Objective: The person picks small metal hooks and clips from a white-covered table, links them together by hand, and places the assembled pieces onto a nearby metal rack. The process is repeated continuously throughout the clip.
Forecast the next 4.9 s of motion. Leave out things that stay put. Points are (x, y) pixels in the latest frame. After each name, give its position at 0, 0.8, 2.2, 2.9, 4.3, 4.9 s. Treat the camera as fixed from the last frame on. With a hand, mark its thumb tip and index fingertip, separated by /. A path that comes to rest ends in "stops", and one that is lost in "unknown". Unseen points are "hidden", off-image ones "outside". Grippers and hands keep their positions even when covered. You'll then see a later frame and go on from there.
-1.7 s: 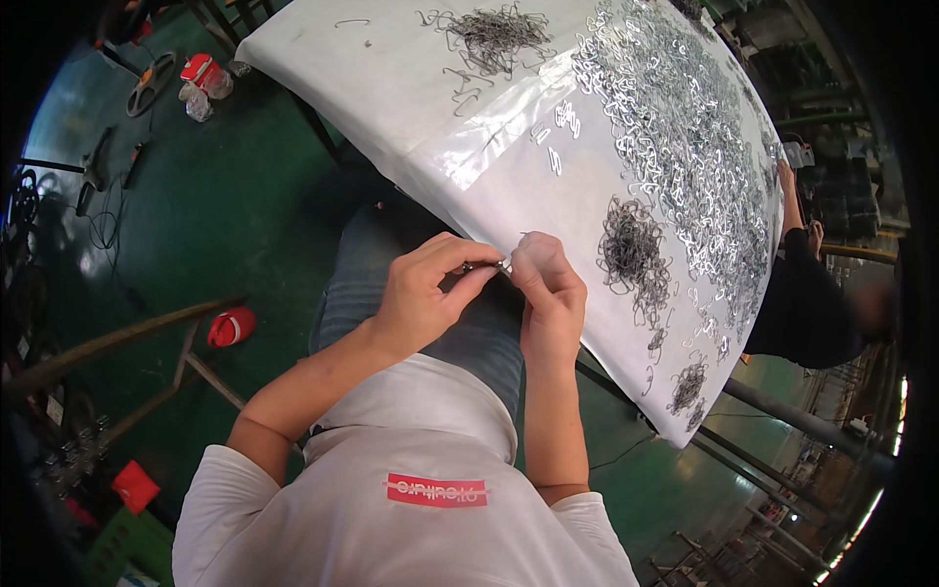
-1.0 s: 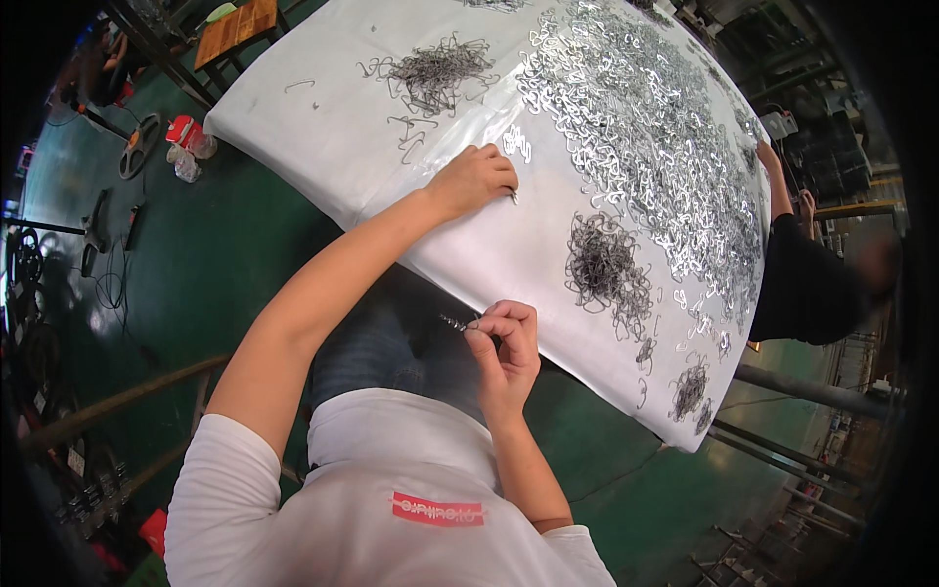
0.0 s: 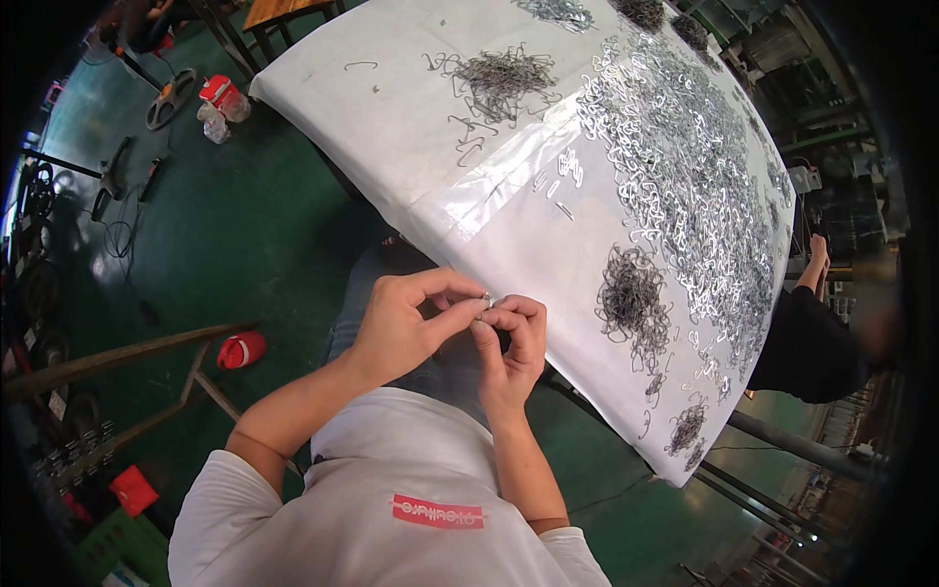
chain of linked metal hooks and clips: (483, 310) (468, 307) (501, 329) (479, 328) (423, 292) (342, 263)
flat silver metal clip: (563, 211) (563, 211) (563, 211) (543, 211) hidden hidden
left hand: (472, 308)/(476, 293) (460, 313)/(464, 304) (496, 266)/(504, 248) (534, 219)/(537, 212) (410, 295)/(408, 282) (325, 244)/(316, 233)
right hand: (473, 321)/(483, 317) (461, 118)/(471, 115) (519, 333)/(533, 331) (490, 337)/(503, 333) (546, 114)/(544, 111) (473, 140)/(473, 136)

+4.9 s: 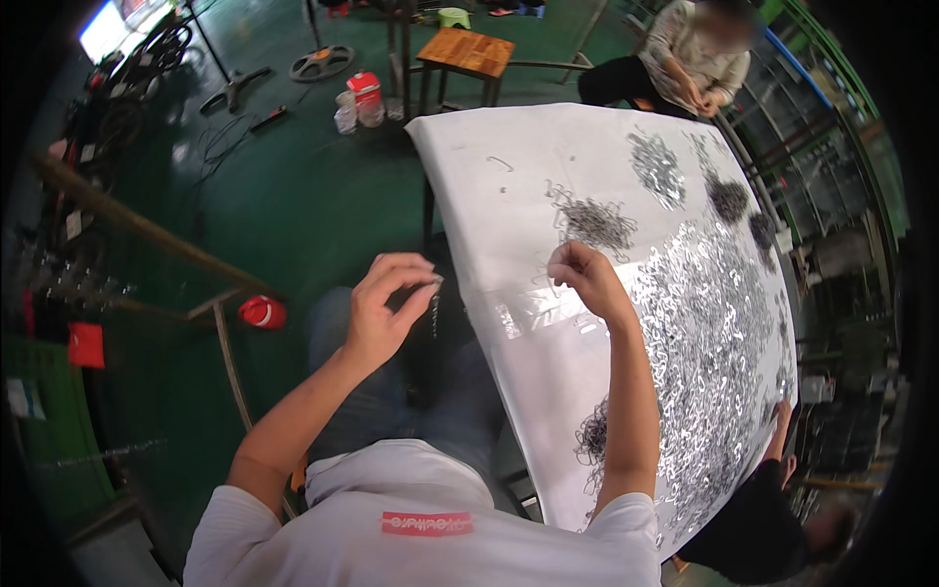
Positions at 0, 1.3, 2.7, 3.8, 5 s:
chain of linked metal hooks and clips: (436, 308) (222, 161) (24, 359) hidden hidden
left hand: (430, 289)/(430, 279) (232, 168)/(222, 172) (327, 421)/(325, 425) (326, 416)/(324, 422) (282, 441)/(279, 438)
right hand: (553, 270)/(554, 267) (222, 149)/(221, 126) unknown

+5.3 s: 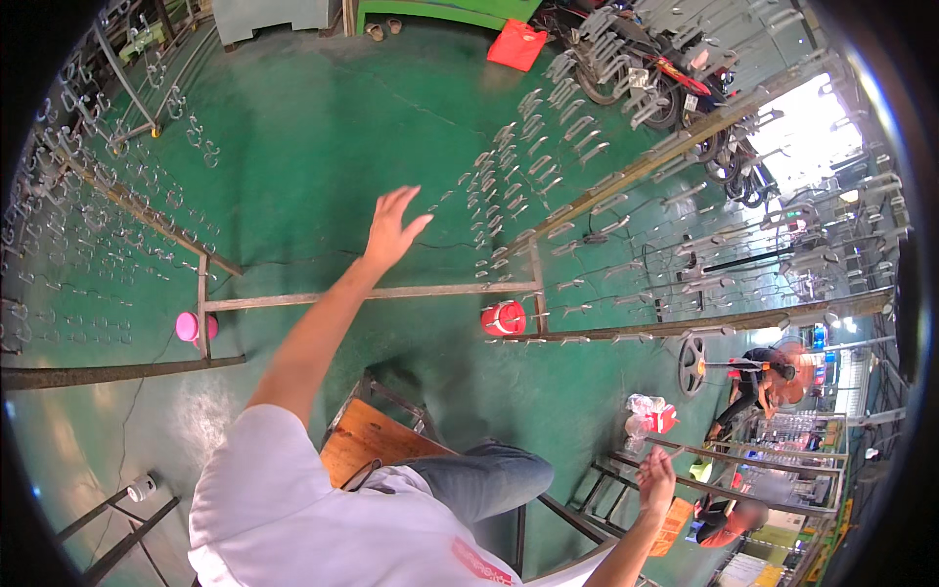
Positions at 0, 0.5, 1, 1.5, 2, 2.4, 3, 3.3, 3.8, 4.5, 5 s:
chain of linked wire hooks and silver clips: hidden hidden (421, 197) (458, 380) (500, 566) outside outside outside outside outside outside
left hand: (425, 220)/(417, 193) (454, 191)/(452, 183) (430, 180)/(429, 173) (421, 323)/(428, 315) (555, 557)/(567, 559) outside outside outside outside outside outside
right hand: (658, 451)/(656, 446) (621, 474)/(620, 471) (597, 466)/(594, 463) (542, 476)/(545, 470) (538, 579)/(550, 583) outside outside outside outside outside outside

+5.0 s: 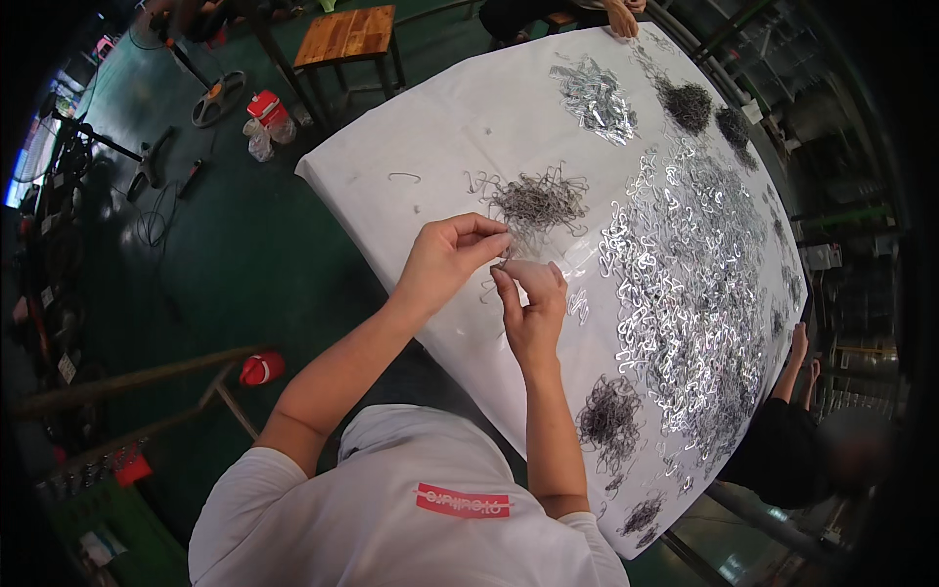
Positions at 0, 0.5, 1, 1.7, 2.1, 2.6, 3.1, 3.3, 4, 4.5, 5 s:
chain of linked wire hooks and silver clips: (502, 261) (420, 197) (431, 227) (411, 258) (392, 279) (431, 303) (550, 341) (583, 340) (618, 337) (619, 350) (610, 352)
left hand: (502, 241)/(507, 234) (411, 202)/(414, 191) (423, 224)/(425, 214) (399, 262)/(401, 251) (388, 271)/(389, 259) (435, 270)/(437, 257) (541, 324)/(549, 311) (571, 341)/(582, 330) (573, 293)/(581, 277) (571, 293)/(569, 286) (555, 281)/(567, 270)
right hand: (497, 273)/(501, 271) (476, 190)/(483, 187) (487, 208)/(492, 208) (480, 181)/(480, 180) (454, 179)/(459, 176) (488, 214)/(491, 210) (574, 329)/(573, 324) (592, 341)/(591, 337) (636, 341)/(643, 343) (636, 345)/(642, 349) (617, 350)/(625, 351)

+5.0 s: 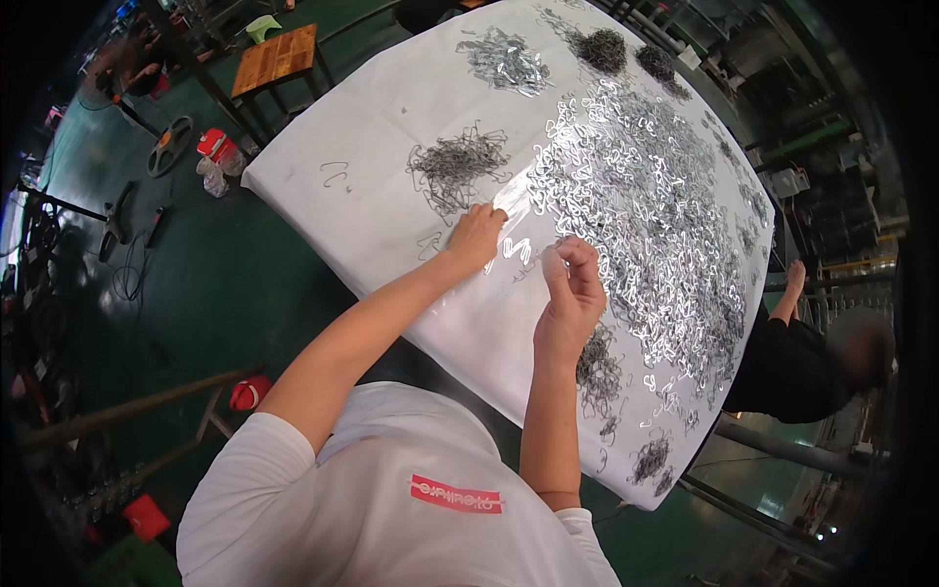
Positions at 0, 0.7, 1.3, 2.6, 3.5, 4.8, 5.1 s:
chain of linked wire hooks and silver clips: (537, 261) (482, 221) (373, 158) (332, 224) (489, 261) (524, 264) (547, 246)
left hand: (494, 232)/(504, 220) (490, 187)/(495, 174) (372, 145)/(375, 135) (319, 201)/(321, 181) (493, 235)/(490, 207) (468, 264)/(470, 254) (467, 244)/(469, 239)
right hand: (543, 258)/(552, 257) (486, 218)/(493, 214) (460, 178)/(471, 172) (439, 226)/(445, 223) (526, 227)/(526, 227) (566, 243)/(570, 242) (555, 235)/(559, 234)

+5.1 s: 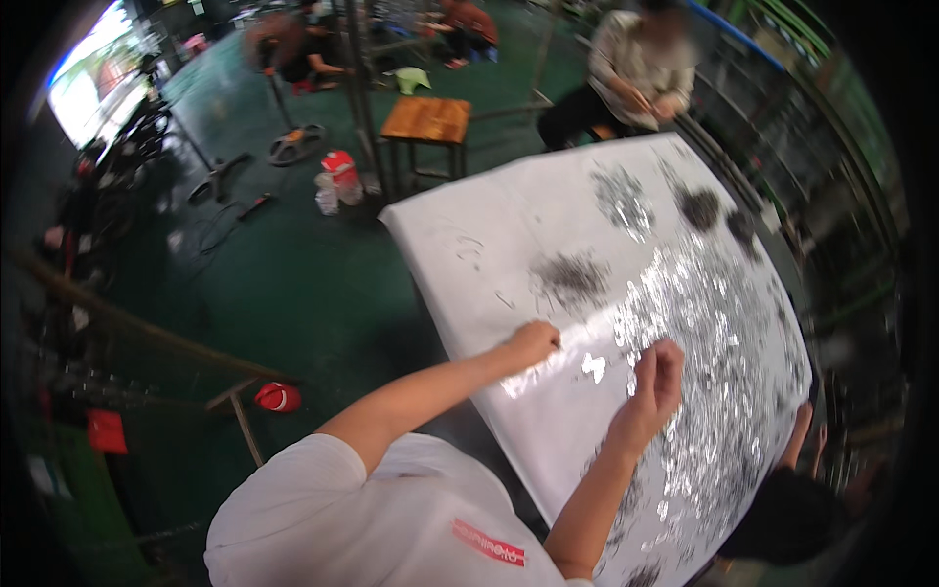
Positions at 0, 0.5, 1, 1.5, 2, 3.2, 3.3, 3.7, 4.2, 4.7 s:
chain of linked wire hooks and silver clips: (634, 360) (587, 337) (586, 298) (566, 242) (561, 280) (638, 335) (639, 334) (599, 315) (592, 268) (564, 244)
flat silver metal clip: hidden hidden hidden hidden hidden hidden hidden (641, 251) (626, 217) (600, 192)
left hand: (552, 349)/(554, 345) (635, 297)/(636, 288) (606, 266)/(610, 259) (582, 225)/(583, 216) (583, 249)/(584, 244) (534, 356)/(542, 349) (545, 341)/(548, 334) (631, 260)/(632, 253) (619, 227)/(617, 216) (592, 203)/(592, 193)
right hand: (642, 353)/(646, 352) (625, 325)/(626, 328) (597, 287)/(602, 287) (531, 333)/(535, 331) (581, 329)/(582, 326) (674, 307)/(682, 306) (669, 308)/(675, 305) (632, 292)/(640, 290) (603, 287)/(607, 279) (534, 344)/(536, 338)

